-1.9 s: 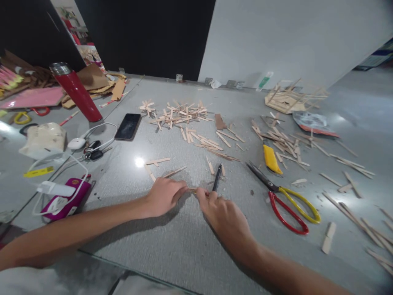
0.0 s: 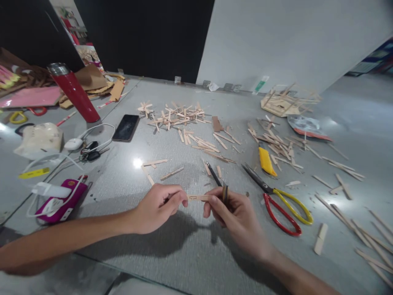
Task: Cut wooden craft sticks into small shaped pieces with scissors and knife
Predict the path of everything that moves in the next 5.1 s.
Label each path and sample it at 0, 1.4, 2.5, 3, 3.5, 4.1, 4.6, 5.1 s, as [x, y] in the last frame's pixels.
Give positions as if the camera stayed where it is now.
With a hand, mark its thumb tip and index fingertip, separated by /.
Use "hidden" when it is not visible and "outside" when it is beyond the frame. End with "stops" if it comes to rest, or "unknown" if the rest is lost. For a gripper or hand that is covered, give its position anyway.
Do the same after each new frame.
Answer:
slim gold pen-shaped tool: [225, 195] [206, 206] [206, 206] [278, 182] [339, 161] [224, 183] [217, 208] [204, 221]
marked wooden craft stick: [198, 198] [192, 198] [191, 190] hidden hidden hidden hidden hidden
short wooden stick piece: [336, 190] [336, 190] [336, 190] [290, 188] [246, 186] [201, 183] [193, 197] [193, 205]
left hand: [186, 191]/[183, 210] [184, 193]/[177, 205] [178, 187]/[177, 178] [180, 187]/[179, 180] [179, 187]/[180, 182] [181, 189]/[185, 184] [186, 200]/[190, 202] [187, 205]/[193, 203]
right hand: [207, 193]/[203, 208] [202, 200]/[195, 200] [205, 200]/[197, 200] [268, 158]/[269, 152] [300, 155]/[306, 152] [212, 185]/[214, 196] [202, 200]/[195, 202] [202, 210]/[194, 209]

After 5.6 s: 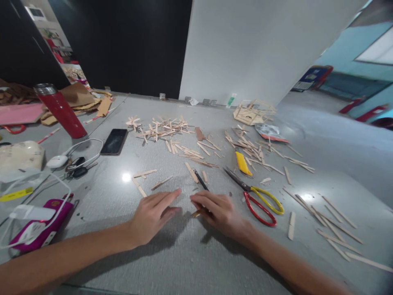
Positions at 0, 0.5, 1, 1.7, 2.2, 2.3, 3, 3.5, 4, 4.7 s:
black pen: [202, 182] [202, 182] [202, 182] [202, 182] [202, 182] [202, 182] [202, 193] [219, 200] [211, 198] [204, 193]
slim gold pen-shaped tool: [199, 213] [233, 178] [255, 156] [212, 195] [218, 173] [217, 173] [216, 180] stops
flat wooden craft stick: [287, 175] [266, 169] [248, 164] [187, 202] [183, 202] [183, 202] [183, 202] [181, 203] [177, 202] [174, 199]
left hand: [177, 207]/[182, 195] [173, 203]/[182, 193] [171, 200]/[180, 193] [174, 202]/[178, 201] [171, 200]/[173, 204] [171, 200]/[174, 203] [172, 203]/[175, 206] [177, 219]/[184, 213] [177, 225]/[183, 217] [176, 225]/[181, 216]

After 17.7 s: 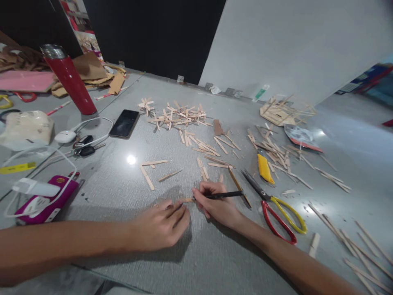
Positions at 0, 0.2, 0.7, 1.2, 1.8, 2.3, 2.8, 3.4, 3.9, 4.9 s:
red and yellow handled scissors: [270, 200] [270, 200] [270, 200] [270, 200] [270, 200] [270, 200] [270, 200] [270, 200] [270, 205] [339, 208]
black pen: [220, 195] [220, 196] [220, 195] [220, 196] [226, 189] [231, 190] [232, 193] [212, 196] [210, 205] [210, 205]
flat wooden craft stick: [186, 200] [186, 200] [186, 200] [187, 200] [188, 201] [187, 204] [191, 205] [192, 213] [192, 211] [225, 189]
left hand: [182, 221]/[188, 213] [182, 221]/[188, 214] [183, 221]/[188, 214] [182, 221]/[188, 214] [184, 224]/[188, 216] [187, 233]/[192, 223] [179, 209]/[184, 206] [175, 208]/[182, 212] [177, 203]/[178, 212] [205, 194]/[199, 212]
right hand: [189, 189]/[202, 204] [189, 189]/[203, 205] [189, 191]/[204, 205] [190, 191]/[206, 204] [192, 183]/[206, 199] [192, 185]/[205, 200] [193, 185]/[202, 197] [206, 181]/[194, 169] [258, 186]/[251, 189] [337, 207]/[295, 220]

